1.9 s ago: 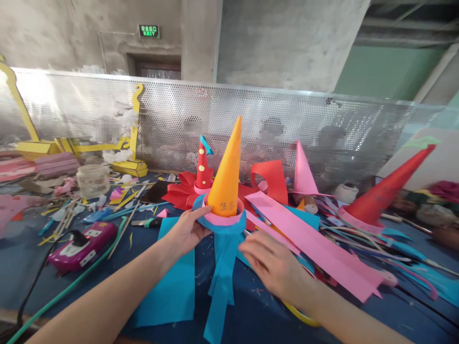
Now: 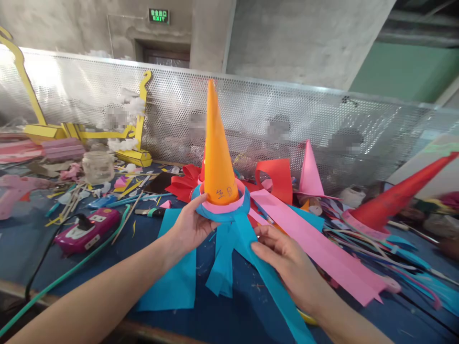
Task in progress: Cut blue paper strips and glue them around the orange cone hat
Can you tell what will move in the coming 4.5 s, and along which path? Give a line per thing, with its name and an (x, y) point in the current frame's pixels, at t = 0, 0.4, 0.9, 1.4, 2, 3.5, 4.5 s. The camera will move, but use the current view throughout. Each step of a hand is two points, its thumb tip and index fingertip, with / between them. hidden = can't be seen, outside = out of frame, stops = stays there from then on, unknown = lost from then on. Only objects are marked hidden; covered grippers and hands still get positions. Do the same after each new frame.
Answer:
orange cone hat with blue brim: (219, 170) (223, 170) (227, 171) (222, 174) (224, 148) (223, 167) (227, 171)
blue paper strip: (269, 275) (263, 280) (255, 287) (254, 295) (249, 264) (239, 254) (250, 253)
left hand: (210, 195)/(218, 193) (212, 197)/(220, 196) (227, 214)/(228, 201) (240, 224)/(235, 213) (238, 203)/(235, 193) (244, 223)/(234, 212) (241, 226)/(231, 214)
right hand: (254, 238)/(254, 238) (247, 241)/(240, 223) (244, 240)/(239, 225) (244, 243)/(236, 226) (251, 281)/(264, 288) (259, 264)/(249, 264) (247, 249)/(246, 243)

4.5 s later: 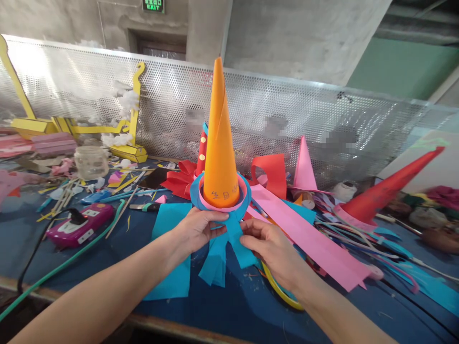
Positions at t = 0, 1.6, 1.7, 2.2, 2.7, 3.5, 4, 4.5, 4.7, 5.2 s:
orange cone hat with blue brim: (221, 164) (224, 164) (224, 166) (222, 166) (227, 169) (232, 178) (223, 174) (219, 171) (220, 171) (215, 168)
blue paper strip: (242, 244) (239, 250) (237, 250) (236, 251) (236, 246) (243, 257) (235, 248) (233, 244) (234, 248) (223, 244)
long pink paper sheet: (310, 236) (310, 236) (310, 236) (310, 236) (310, 236) (310, 236) (310, 236) (310, 236) (310, 236) (290, 220)
left hand: (233, 218)/(224, 207) (233, 219)/(225, 210) (234, 218)/(225, 209) (232, 220)/(225, 210) (224, 216)/(224, 212) (236, 228)/(232, 217) (232, 222)/(228, 213) (232, 220)/(227, 212) (234, 220)/(228, 213) (229, 220)/(227, 210)
right hand: (239, 240)/(238, 234) (231, 223)/(233, 230) (231, 223)/(233, 230) (230, 226)/(233, 232) (232, 221)/(234, 230) (235, 229)/(231, 223) (242, 229)/(236, 235) (234, 243)/(242, 256) (234, 244)/(242, 255) (305, 233)/(299, 228)

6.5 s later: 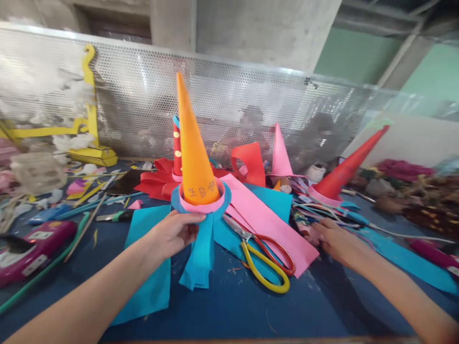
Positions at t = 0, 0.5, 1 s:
orange cone hat with blue brim: (196, 167) (212, 179) (215, 190)
blue paper strip: (204, 247) (202, 255) (206, 271)
pink hot glue gun: hidden (316, 221) (258, 233)
left hand: (208, 218)/(204, 210) (211, 225)/(207, 218) (219, 241)/(215, 220)

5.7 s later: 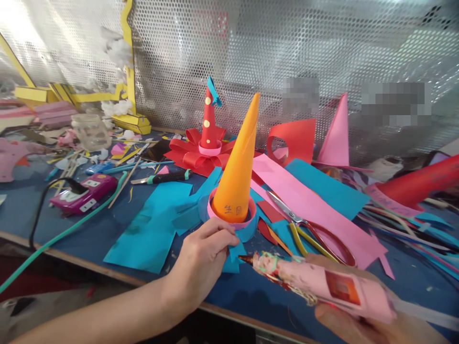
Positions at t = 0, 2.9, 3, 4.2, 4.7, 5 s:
blue paper strip: (232, 260) (234, 274) (235, 279) (236, 285) (231, 280) (234, 281)
pink hot glue gun: (326, 287) (300, 242) (306, 241) stops
left hand: (219, 242)/(242, 249) (236, 245)/(223, 224) (240, 249)/(232, 222) (247, 262)/(242, 213) (238, 249)/(221, 216) (235, 246)/(221, 224)
right hand: (311, 305)/(297, 289) (299, 239)/(293, 234) (265, 229)/(264, 231) (245, 213)/(244, 206) (261, 266)/(242, 260) (259, 265)/(239, 254)

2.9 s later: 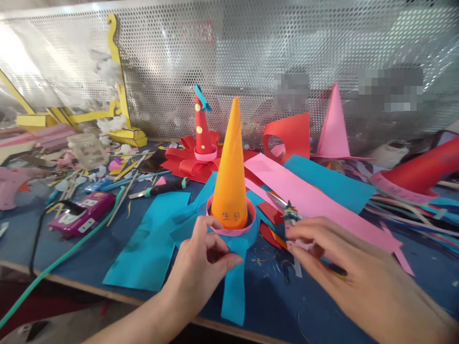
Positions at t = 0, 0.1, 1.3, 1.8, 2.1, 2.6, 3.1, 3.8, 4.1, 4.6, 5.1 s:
blue paper strip: (235, 287) (236, 292) (238, 299) (233, 294) (236, 294) (235, 281) (233, 278) (242, 282) (241, 285) (236, 280) (258, 270)
left hand: (236, 254)/(221, 233) (240, 259)/(229, 230) (247, 273)/(239, 219) (238, 258)/(219, 224) (236, 255)/(220, 233) (217, 261)/(233, 249) (219, 261)/(233, 250) (221, 266)/(233, 250) (211, 261)/(228, 247) (213, 254)/(224, 240) (218, 245)/(240, 234)
right hand: (299, 243)/(293, 238) (262, 236)/(261, 238) (240, 220)/(238, 213) (262, 276)/(242, 270) (260, 275)/(240, 263) (253, 257)/(239, 251) (252, 251)/(238, 248) (247, 253)/(239, 255) (252, 255)/(238, 254) (257, 282)/(238, 268) (266, 255)/(248, 250)

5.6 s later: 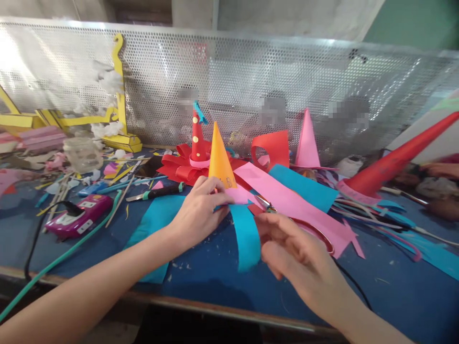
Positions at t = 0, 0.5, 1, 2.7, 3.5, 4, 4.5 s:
orange cone hat with blue brim: (221, 170) (227, 179) (229, 198) (232, 206) (232, 210) stops
blue paper strip: (247, 235) (248, 180) (248, 158) (231, 189) (230, 188) stops
pink hot glue gun: (288, 233) (288, 233) (288, 233) (307, 201) (287, 202) (290, 196) (297, 197)
left hand: (226, 203)/(236, 203) (225, 182)/(235, 187) (232, 179)/(234, 170) (233, 188)/(229, 193) (230, 187)/(223, 190) stops
right hand: (257, 243)/(251, 226) (255, 182)/(254, 180) (251, 153)/(256, 157) (306, 216)/(305, 237) (283, 222)/(270, 213) (290, 210)/(303, 235) (298, 211)/(314, 240)

